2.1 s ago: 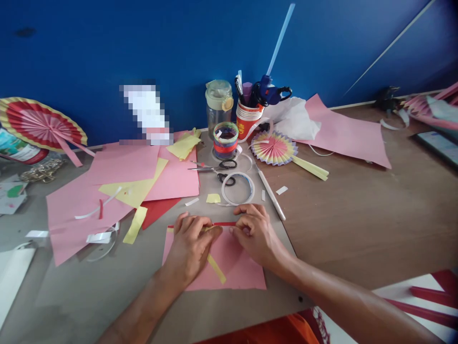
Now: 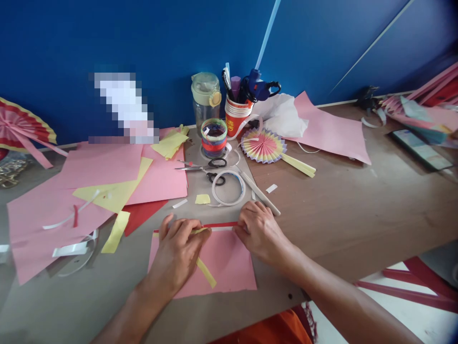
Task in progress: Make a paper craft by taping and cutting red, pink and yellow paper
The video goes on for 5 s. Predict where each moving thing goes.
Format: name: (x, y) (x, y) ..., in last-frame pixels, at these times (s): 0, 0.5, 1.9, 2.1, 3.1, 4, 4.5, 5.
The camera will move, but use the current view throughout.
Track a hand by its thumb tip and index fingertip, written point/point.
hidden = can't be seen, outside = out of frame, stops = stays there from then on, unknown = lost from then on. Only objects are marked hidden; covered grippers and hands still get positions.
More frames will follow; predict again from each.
pink paper sheet with red border: (205, 260) (205, 260) (205, 260) (200, 263) (201, 272) (203, 274) (203, 276) (203, 280)
white tape backing strip: (223, 229) (223, 229) hidden hidden hidden hidden hidden (213, 254)
left hand: (201, 235)/(211, 234) (200, 235)/(211, 235) (201, 237)/(207, 238) (198, 234)/(203, 228) (191, 240)/(194, 244) (195, 241)/(198, 246) (194, 242)/(197, 248) (197, 244)/(199, 249)
right hand: (239, 225)/(244, 232) (249, 216)/(256, 223) (237, 232)/(234, 229) (239, 232)/(236, 236) (210, 241)/(204, 247) (205, 235)/(205, 244) (208, 237)/(206, 245) (214, 238)/(212, 247)

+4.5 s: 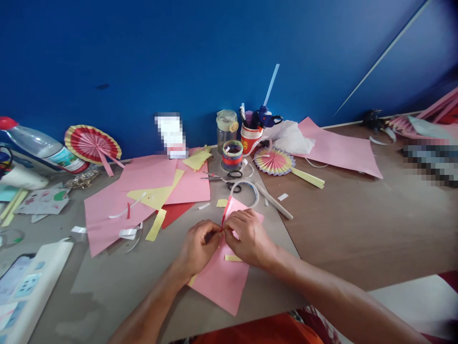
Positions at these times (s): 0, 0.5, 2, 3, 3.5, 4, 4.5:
narrow yellow paper strip: (234, 258) (234, 258) (234, 258) (224, 269) (221, 269) (218, 270) hidden
white tape backing strip: hidden (233, 248) (264, 220) stops
left hand: (219, 233)/(221, 239) (221, 234)/(222, 239) (216, 227)/(223, 225) (217, 240)/(228, 221) stops
right hand: (229, 229)/(228, 235) (235, 231)/(234, 237) (294, 195)/(298, 203) (231, 273)/(231, 272) (224, 274)/(222, 273) (229, 271)/(227, 272) (220, 268)/(220, 274)

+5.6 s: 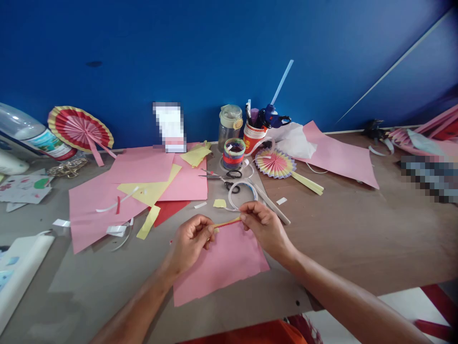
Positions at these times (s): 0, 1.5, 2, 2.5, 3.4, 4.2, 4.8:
narrow yellow paper strip: (228, 224) (231, 233) (232, 225) (232, 229) (232, 233) (226, 231) (223, 231)
left hand: (214, 225)/(213, 233) (216, 229)/(218, 215) (220, 227)/(213, 238) (221, 229)/(214, 242) (221, 234)/(219, 244) (211, 240)/(218, 235) (211, 240)/(219, 235)
right hand: (243, 216)/(240, 212) (247, 221)/(244, 228) (247, 220)/(244, 224) (244, 222)/(241, 226) (239, 231)/(236, 238) (238, 229)/(237, 237) (235, 228)/(236, 235)

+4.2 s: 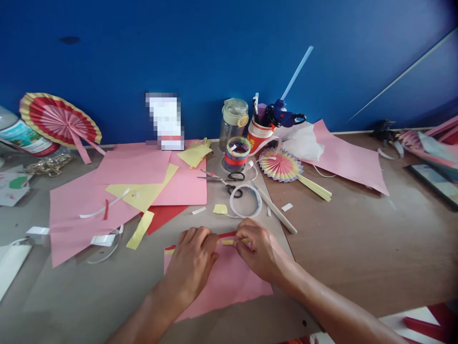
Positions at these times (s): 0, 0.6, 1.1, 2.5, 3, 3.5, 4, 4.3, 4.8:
right hand: (240, 240)/(240, 249) (237, 238)/(238, 247) (235, 237)/(238, 246) (236, 237)/(237, 244) (236, 237)/(237, 244) (239, 237)/(242, 242) (249, 235)/(254, 242) (250, 235)/(256, 242) (255, 232)/(259, 242)

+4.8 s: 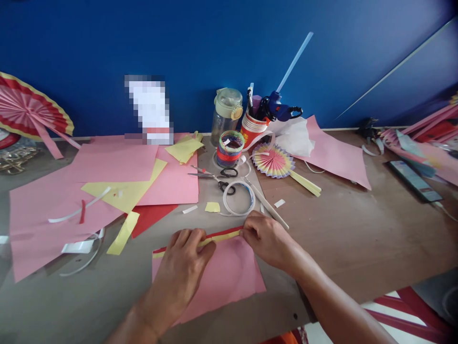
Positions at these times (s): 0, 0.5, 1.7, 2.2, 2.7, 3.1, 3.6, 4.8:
left hand: (203, 250)/(211, 253) (203, 251)/(211, 253) (203, 251)/(212, 252) (202, 250)/(209, 253) (200, 249)/(209, 253) (202, 249)/(208, 254) (212, 252)/(221, 244) (220, 255)/(225, 245)
right hand: (249, 230)/(252, 241) (251, 223)/(253, 233) (247, 229)/(254, 234) (253, 230)/(244, 231) (263, 230)/(253, 236) (257, 239)/(238, 243) (255, 242)/(240, 247) (263, 223)/(244, 224)

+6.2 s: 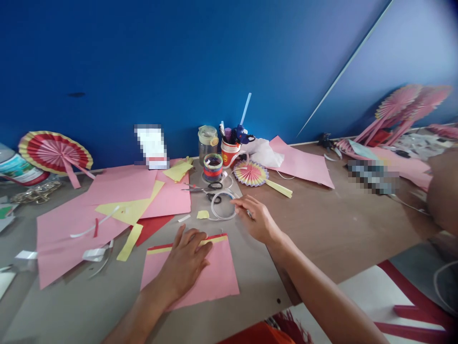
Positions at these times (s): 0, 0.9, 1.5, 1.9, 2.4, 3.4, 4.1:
pink paper sheet with red border: (192, 271) (190, 284) stops
small yellow paper scrap: (203, 214) (203, 214) (203, 214) hidden hidden (202, 228) (225, 208)
left hand: (203, 254)/(212, 247) (201, 250)/(212, 240) (190, 237)/(200, 232) (198, 236)/(201, 228) (196, 237)/(200, 242) (182, 229)/(194, 222) (176, 226)/(196, 221)
right hand: (237, 210)/(229, 206) (247, 216)/(240, 215) (223, 218)/(223, 221) (220, 230)/(222, 235) (219, 232)/(220, 236) (229, 215)/(217, 209) (233, 207)/(227, 193)

